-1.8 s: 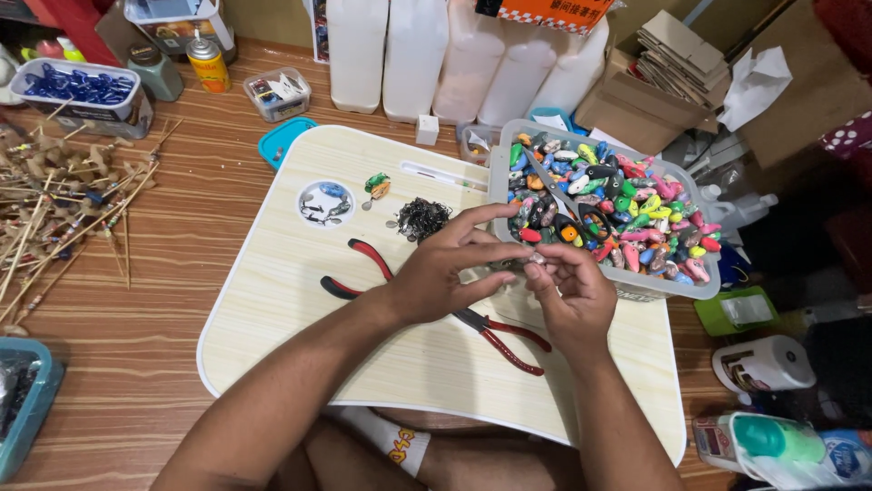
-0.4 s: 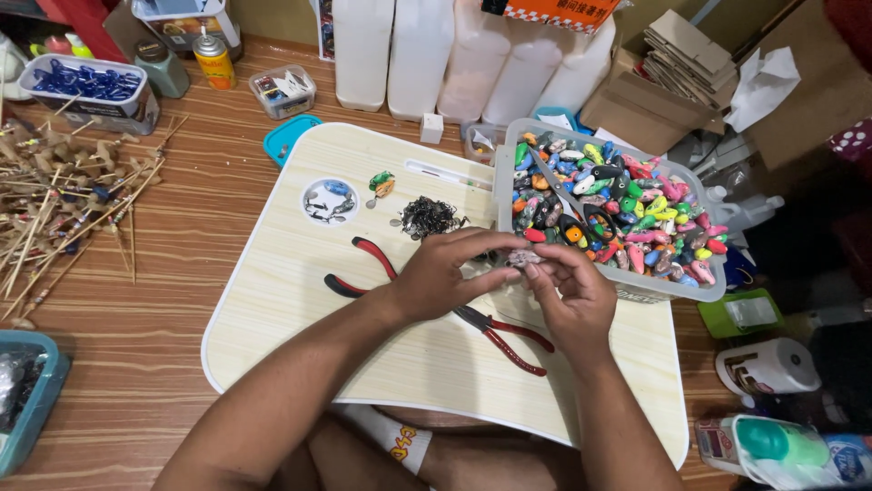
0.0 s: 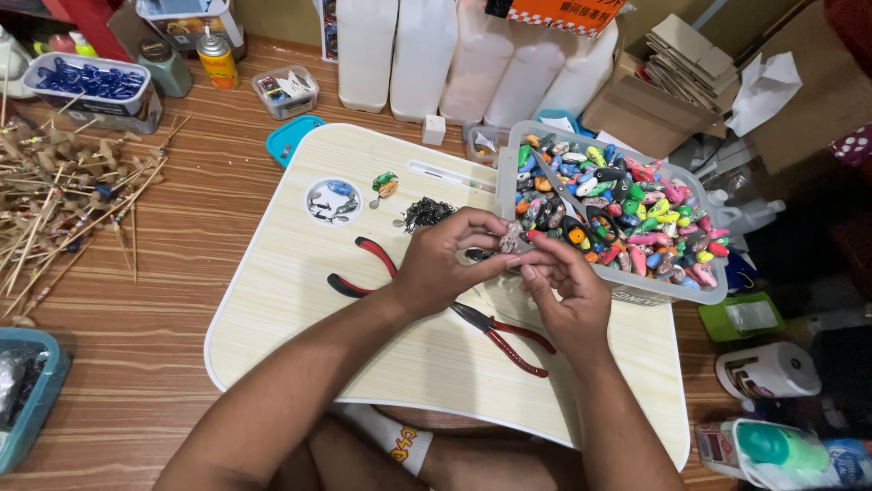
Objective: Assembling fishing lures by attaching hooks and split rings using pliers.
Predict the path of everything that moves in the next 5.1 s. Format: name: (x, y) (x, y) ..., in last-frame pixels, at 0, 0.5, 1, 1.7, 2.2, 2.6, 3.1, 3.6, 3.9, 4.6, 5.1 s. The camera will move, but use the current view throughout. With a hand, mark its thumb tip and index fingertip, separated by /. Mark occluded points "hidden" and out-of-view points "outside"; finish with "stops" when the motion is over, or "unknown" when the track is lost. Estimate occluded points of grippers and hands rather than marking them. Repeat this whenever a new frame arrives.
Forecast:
red-handled needle-nose pliers: (492, 327) (492, 327) (514, 326) (582, 286) (579, 284) (585, 282) (570, 275) (513, 302) (502, 301) stops
pinkish-grey speckled lure: (515, 241) (504, 233) (501, 226) (513, 260) (512, 262) (515, 265) (488, 226) (490, 229) (493, 236) (495, 244) (510, 229)
left hand: (508, 262)/(501, 231) (507, 259)/(493, 227) (503, 251)/(508, 201) (515, 282)/(526, 246) (515, 285)/(525, 252) (512, 294)/(522, 222) (500, 244)/(504, 209) (499, 246)/(503, 213) (499, 253)/(505, 221) (502, 261)/(511, 229) (498, 243)/(514, 212)
right hand: (527, 270)/(539, 237) (512, 336)/(518, 309) (534, 350)/(539, 337) (597, 305)/(583, 281) (597, 300)/(581, 276) (601, 290)/(591, 281) (576, 291)/(563, 268) (517, 321)/(523, 300) (506, 323)/(512, 299) (505, 327)/(512, 299) (528, 278)/(539, 247)

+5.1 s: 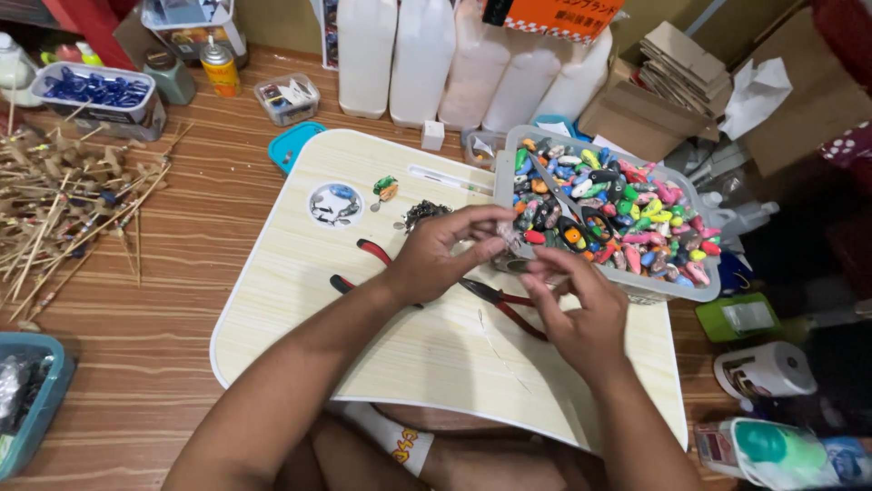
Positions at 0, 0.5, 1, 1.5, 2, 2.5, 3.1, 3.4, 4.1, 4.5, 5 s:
pinkish-grey speckled lure: (508, 232) (518, 264) (519, 263) (519, 261) (520, 261) (518, 261) (376, 158) (364, 178) (367, 185) stops
black speckled lure: hidden hidden hidden hidden hidden hidden (474, 263) (474, 263) (474, 263) (473, 264) (415, 202)
left hand: (497, 245)/(512, 216) (517, 279)/(528, 258) (518, 279)/(529, 254) (510, 275)/(513, 252) (510, 275)/(511, 252) (507, 271)/(512, 249) (376, 148)/(381, 139) (375, 179)/(377, 165) (440, 223)/(444, 217) (467, 268)/(471, 258) (420, 210)/(431, 192)
right hand: (526, 279)/(537, 249) (532, 281)/(535, 265) (530, 279)/(535, 266) (522, 288)/(524, 268) (519, 284)/(532, 256) (515, 292)/(529, 258) (509, 290)/(519, 258) (506, 292)/(511, 261) (515, 288)/(511, 275) (511, 290)/(507, 277) (507, 294)/(501, 284)

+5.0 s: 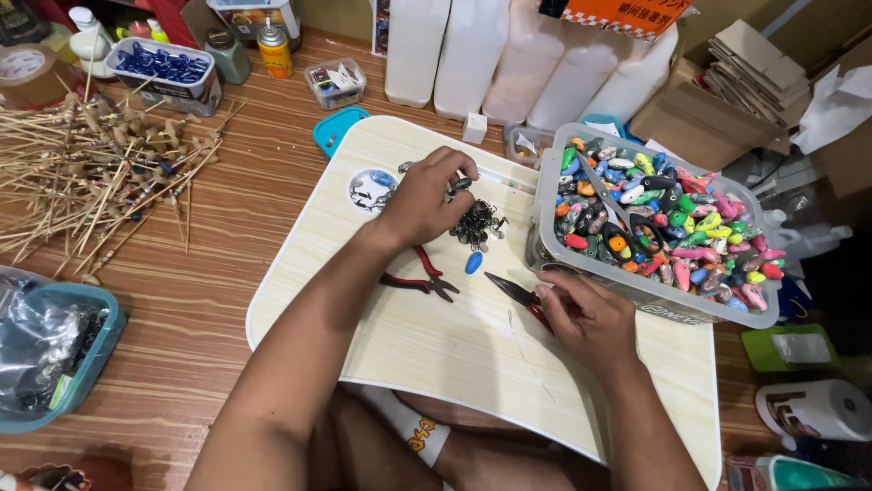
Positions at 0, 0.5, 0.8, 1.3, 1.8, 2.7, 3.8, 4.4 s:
red-handled needle-nose pliers: (529, 300) (529, 300) (529, 300) (529, 300) (529, 300) (529, 300) (529, 300) (552, 297)
black speckled lure: (461, 184) (465, 229) hidden hidden hidden (515, 253) (510, 251) (509, 241)
metal hook with spinner blade: hidden hidden hidden hidden (543, 278) (562, 268) (545, 279) (544, 256)
left hand: (463, 193)/(476, 176) (473, 242)/(467, 232) (507, 241)/(507, 231) (511, 233)/(507, 228) (544, 264)/(547, 255) (551, 265)/(559, 259) (539, 274)/(545, 271) (536, 258)/(556, 238)
right hand: (546, 289)/(541, 278) (545, 289)/(538, 275) (543, 289)/(537, 275) (544, 290)/(539, 277) (559, 277)/(562, 256) (571, 285)/(570, 264) (554, 287)/(555, 280) (563, 330)/(569, 301)

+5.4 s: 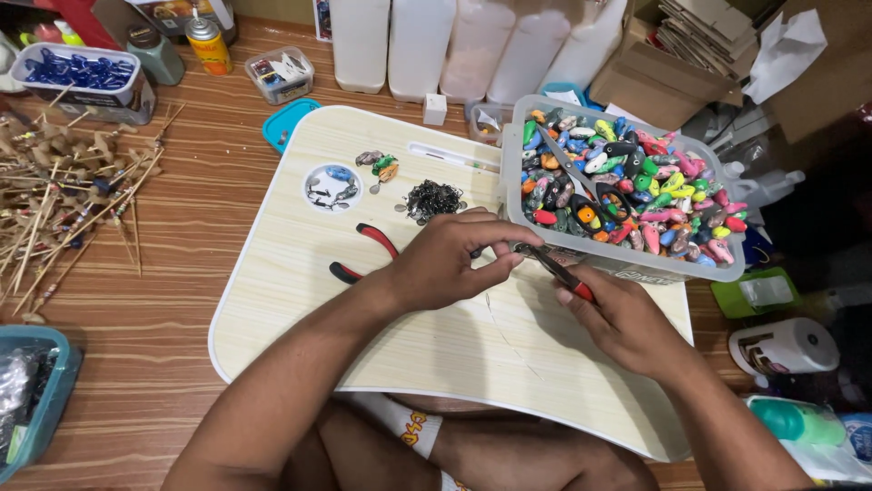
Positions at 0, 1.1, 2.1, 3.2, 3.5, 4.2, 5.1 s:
red-handled needle-nose pliers: (571, 282) (571, 279) (584, 271) (593, 272) (592, 260) (595, 289) (555, 299)
metal hook with spinner blade: (519, 250) (511, 244) (514, 262) (512, 268) (509, 267) (503, 257) (505, 245)
left hand: (514, 261)/(538, 242) (507, 254)/(532, 240) (512, 246)/(512, 246) (512, 252)/(500, 251) (513, 249)/(503, 254) (504, 234)/(506, 235) (501, 235)/(495, 239)
right hand: (566, 302)/(557, 291) (569, 298)/(557, 272) (573, 283)/(564, 262) (605, 271)/(611, 259) (607, 233)/(610, 235) (582, 296)/(580, 277) (558, 320)/(526, 313)

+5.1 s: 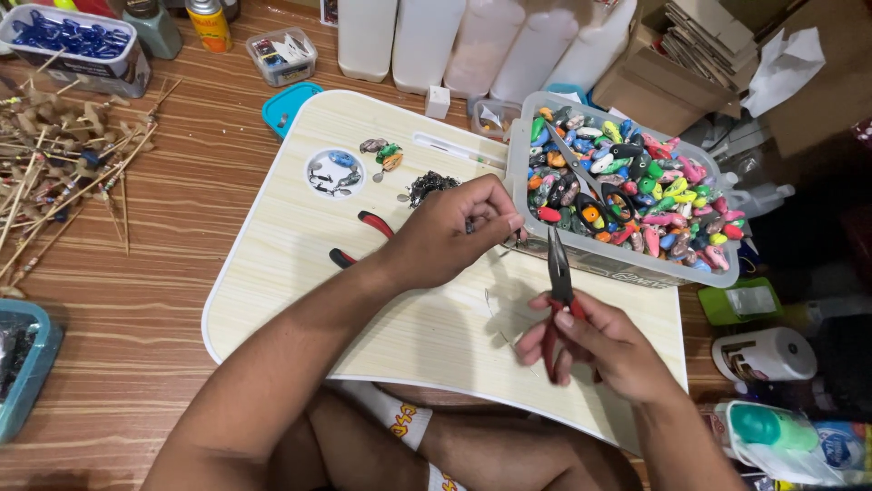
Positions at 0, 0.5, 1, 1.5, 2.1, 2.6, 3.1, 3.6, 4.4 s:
red-handled needle-nose pliers: (561, 293) (539, 294) (536, 293) (547, 281) (528, 277) stops
metal hook with spinner blade: (519, 236) (519, 231) (519, 226) (509, 217) (496, 214) (479, 205) (485, 211) (472, 217) (486, 206)
left hand: (515, 226)/(508, 230) (515, 225)/(507, 225) (514, 225)/(509, 217) (496, 204)/(496, 205) (496, 199)/(499, 194) (477, 197)/(478, 178) (477, 208)/(482, 193) (478, 199)/(485, 183) (485, 197)/(490, 181)
right hand: (563, 314)/(532, 306) (547, 314)/(512, 319) (537, 309)/(517, 317) (548, 301)/(533, 280) (524, 291)/(531, 266) (476, 301)/(484, 306) (470, 295)/(475, 298) (481, 288)/(490, 289) (530, 240)/(524, 238)

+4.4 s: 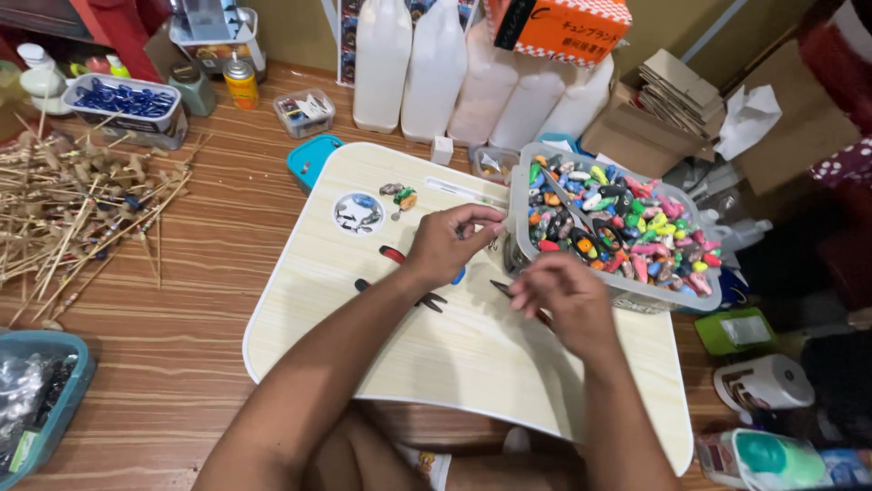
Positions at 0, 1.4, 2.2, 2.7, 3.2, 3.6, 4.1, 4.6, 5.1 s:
black speckled lure: hidden (493, 262) (488, 256) (494, 258) (490, 255) (486, 235) (520, 230) stops
metal hook with spinner blade: (496, 241) (534, 259) (537, 264) (536, 273) (543, 265) (597, 255) (557, 264) (532, 251) (532, 251)
left hand: (495, 234)/(499, 220) (529, 279)/(534, 236) (527, 255)/(531, 256) (535, 264)/(541, 267) (533, 259)/(536, 254) (497, 252)/(515, 219) (526, 245)/(528, 210) (508, 219)/(511, 200) (512, 230)/(512, 200)
right hand: (535, 270)/(530, 269) (541, 273)/(532, 272) (549, 265)/(549, 257) (549, 275)/(549, 268) (556, 266)/(559, 258) (597, 270)/(609, 262) (562, 268)/(556, 261) (543, 252)/(538, 243) (532, 264)/(538, 252)

